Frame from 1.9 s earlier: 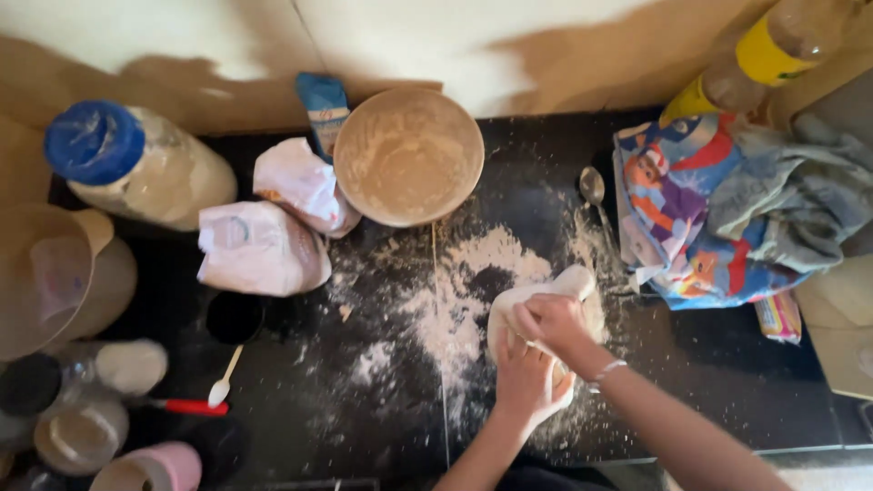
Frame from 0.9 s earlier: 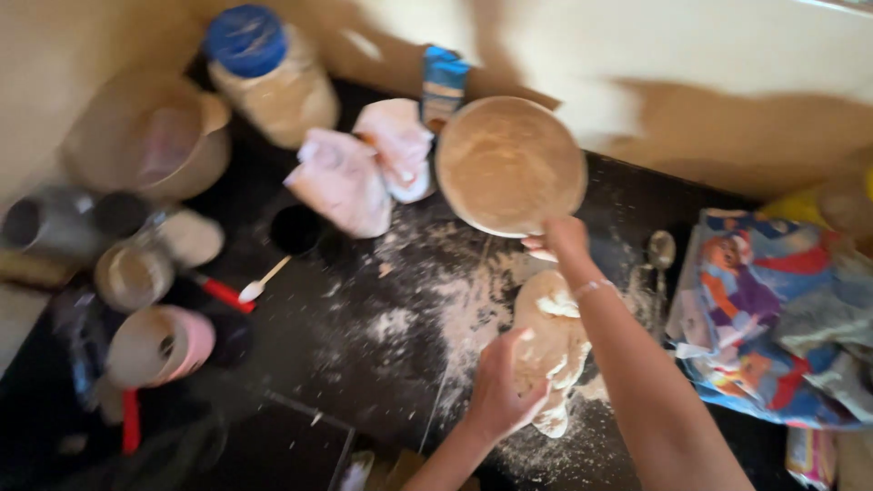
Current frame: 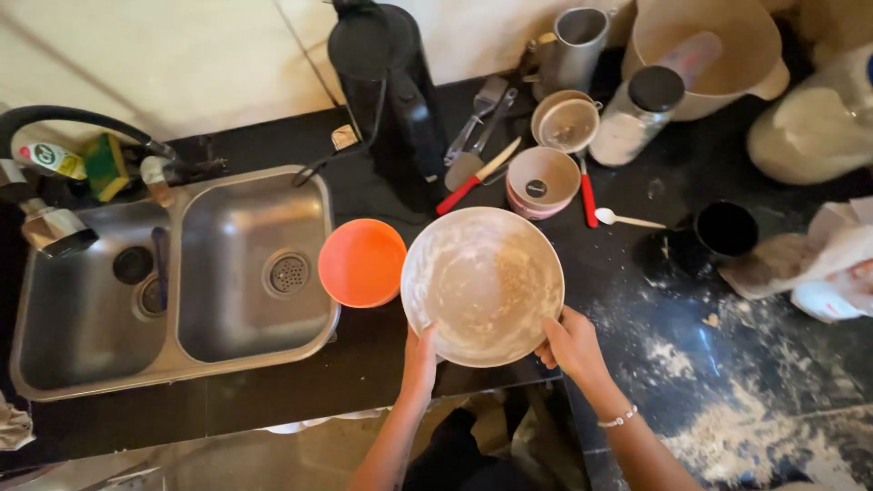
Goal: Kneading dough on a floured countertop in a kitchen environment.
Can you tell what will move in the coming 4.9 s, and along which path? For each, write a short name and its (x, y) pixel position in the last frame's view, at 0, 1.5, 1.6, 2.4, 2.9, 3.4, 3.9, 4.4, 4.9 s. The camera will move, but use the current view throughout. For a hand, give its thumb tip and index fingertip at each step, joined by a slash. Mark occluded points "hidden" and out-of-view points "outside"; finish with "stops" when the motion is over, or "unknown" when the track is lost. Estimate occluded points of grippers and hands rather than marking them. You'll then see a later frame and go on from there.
floury beige mixing bowl: (482, 286) (442, 265) (461, 246) stops
small orange bowl: (363, 262) (435, 255) stops
left hand: (436, 324)/(428, 298) (416, 266)/(385, 259) (461, 266)/(432, 242) outside outside outside outside outside outside
right hand: (550, 330)/(542, 336) (506, 296)/(506, 287) (527, 303)/(522, 296) outside outside outside outside outside outside

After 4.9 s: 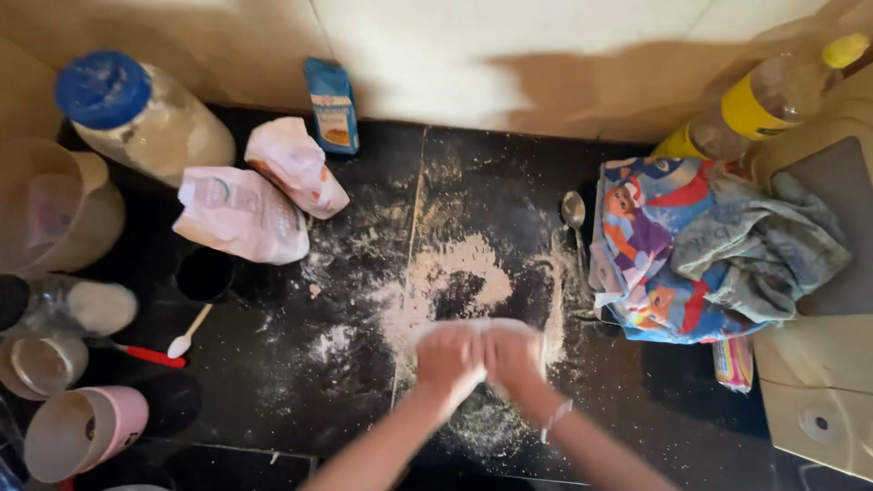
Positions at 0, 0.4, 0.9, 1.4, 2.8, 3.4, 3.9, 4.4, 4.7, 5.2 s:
lump of dough: (482, 348) (482, 298) (491, 349) (479, 286) (476, 289) (491, 266) (474, 307) (495, 258) (501, 271) (466, 292)
left hand: (477, 339)/(467, 354) (482, 268)/(476, 275) (490, 317)/(487, 323) (496, 267)/(483, 272) (524, 234)/(496, 260) (517, 188)/(504, 197) (552, 317)/(527, 326) (532, 198)/(520, 207) (549, 196)/(528, 214) (517, 287)/(498, 299)
right hand: (484, 346)/(491, 361) (488, 274)/(493, 293) (497, 319)/(506, 334) (505, 256)/(510, 274) (474, 345)/(508, 311) (474, 355)/(502, 324) (475, 356)/(502, 325) (479, 347)/(513, 316) (481, 344)/(506, 330) (483, 366)/(509, 334)

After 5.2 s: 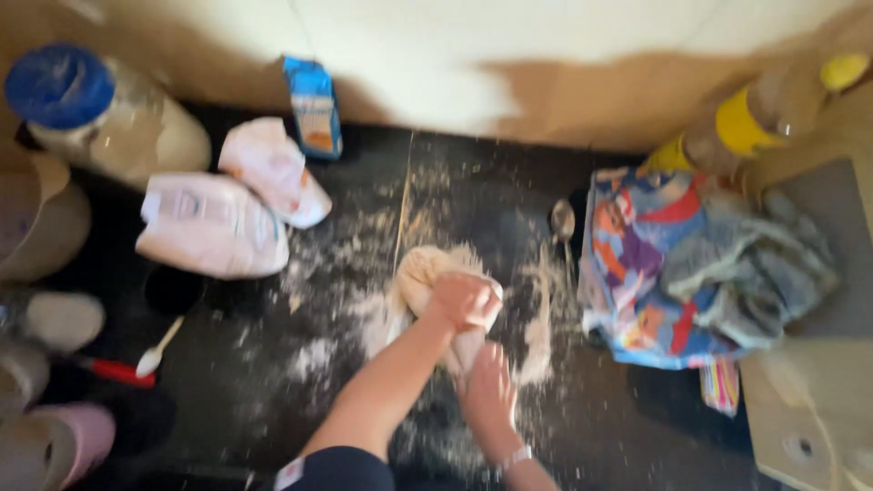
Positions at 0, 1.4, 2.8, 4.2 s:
lump of dough: (443, 303) (483, 286) (473, 282) (454, 356)
left hand: (497, 297)/(478, 308) (500, 190)/(488, 200) (500, 178)/(484, 199) (524, 358)/(502, 338)
right hand: (461, 376)/(488, 343) (464, 374)/(492, 343) (461, 357)/(491, 346) (470, 402)/(487, 392)

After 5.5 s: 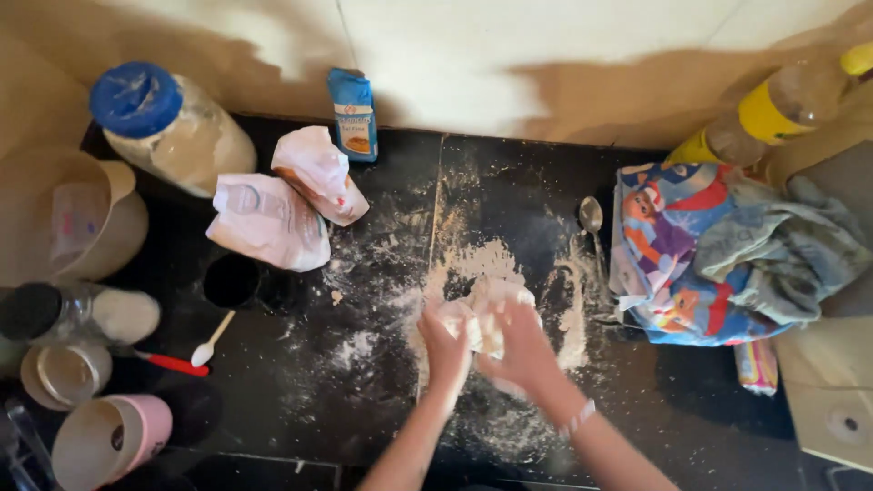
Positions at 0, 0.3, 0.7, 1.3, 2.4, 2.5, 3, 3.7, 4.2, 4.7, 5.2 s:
lump of dough: (486, 321) (495, 315) (490, 285) (510, 287) (513, 288) (509, 278) (509, 290) (514, 276) (516, 304) (503, 265) (500, 323)
left hand: (476, 321)/(440, 306) (478, 363)/(458, 339) (496, 375)/(476, 362) (491, 339)/(502, 320) (484, 341)/(493, 330) (485, 346)/(495, 330) (483, 356)/(492, 335) (514, 358)/(493, 281) (510, 342)/(497, 319) (519, 348)/(498, 327) (516, 380)/(494, 338)
right hand: (476, 357)/(485, 313) (480, 300)/(494, 314) (467, 207)/(478, 209) (490, 273)/(497, 294) (475, 295)/(501, 309) (468, 271)/(489, 292) (453, 271)/(456, 280) (480, 207)/(466, 219) (482, 305)/(492, 306) (486, 174)/(492, 179) (482, 307)/(492, 338)

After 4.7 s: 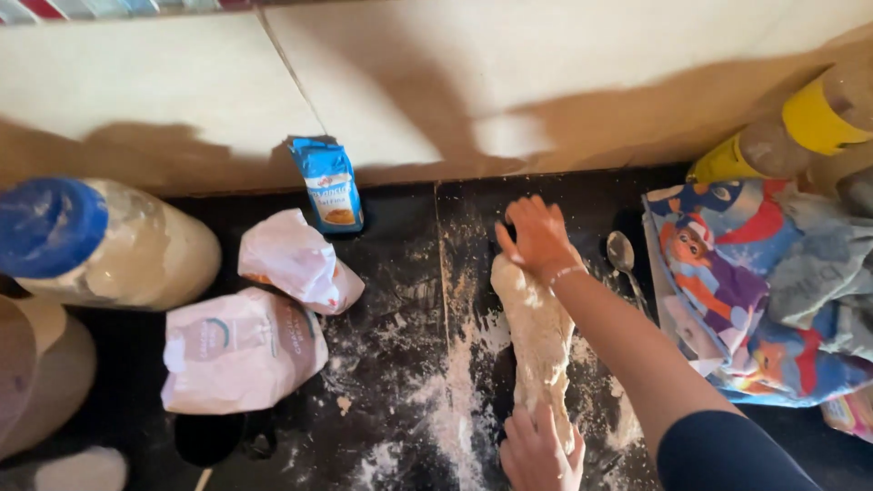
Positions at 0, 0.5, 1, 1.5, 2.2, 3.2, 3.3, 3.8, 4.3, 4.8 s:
lump of dough: (537, 334) (558, 425) (544, 373) (538, 354) (575, 432) (548, 397) (560, 423) (560, 387) (539, 313) (556, 410)
left hand: (574, 431)/(546, 412) outside/(552, 441) (518, 305)/(515, 313) (517, 256)/(509, 278) (585, 435)/(567, 431) (553, 355)/(547, 359) (562, 399)/(546, 411) (544, 366)/(550, 390) (554, 233)/(542, 243) (575, 338)/(555, 367)
right hand: (499, 228)/(505, 230) (532, 407)/(549, 440) (520, 307)/(531, 326) (522, 256)/(546, 275) (579, 439)/(581, 415) (546, 345)/(549, 356) (561, 408)/(578, 422) (572, 373)/(573, 402) (561, 275)/(562, 279) (579, 327)/(572, 330)

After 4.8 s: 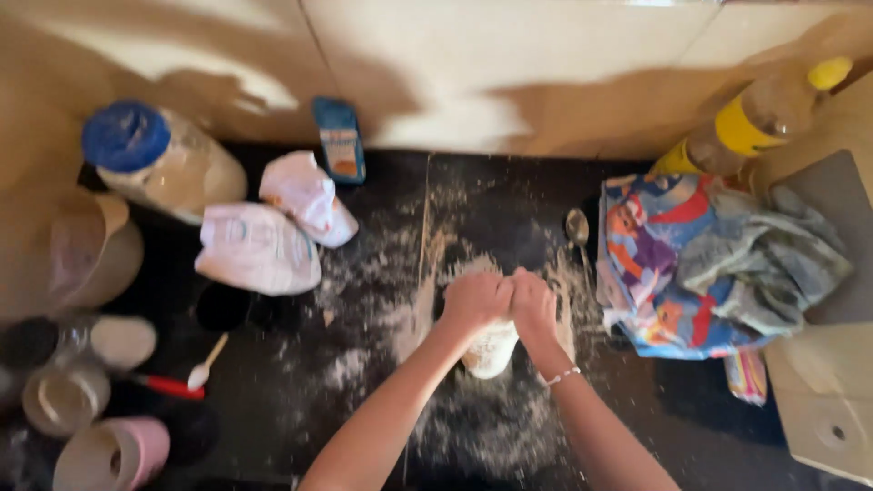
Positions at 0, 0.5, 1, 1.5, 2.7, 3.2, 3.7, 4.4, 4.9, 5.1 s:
lump of dough: (490, 341) (488, 310) (494, 257) (502, 347) (491, 321) (499, 347) (503, 281) (493, 366) (498, 290) (504, 275)
left hand: (511, 283)/(493, 305) (496, 290)/(489, 315) (505, 193)/(499, 201) (504, 292)/(501, 307) (516, 267)/(500, 279) (508, 357)/(503, 376) (493, 235)/(489, 243) (511, 357)/(497, 378) (509, 264)/(500, 279) (508, 229)/(501, 237)
right hand: (520, 278)/(517, 283) (504, 297)/(514, 312) (519, 212)/(520, 222) (504, 294)/(499, 304) (531, 280)/(525, 284) (504, 363)/(505, 348) (521, 239)/(516, 246) (513, 363)/(511, 347) (533, 266)/(522, 267) (541, 243)/(533, 252)

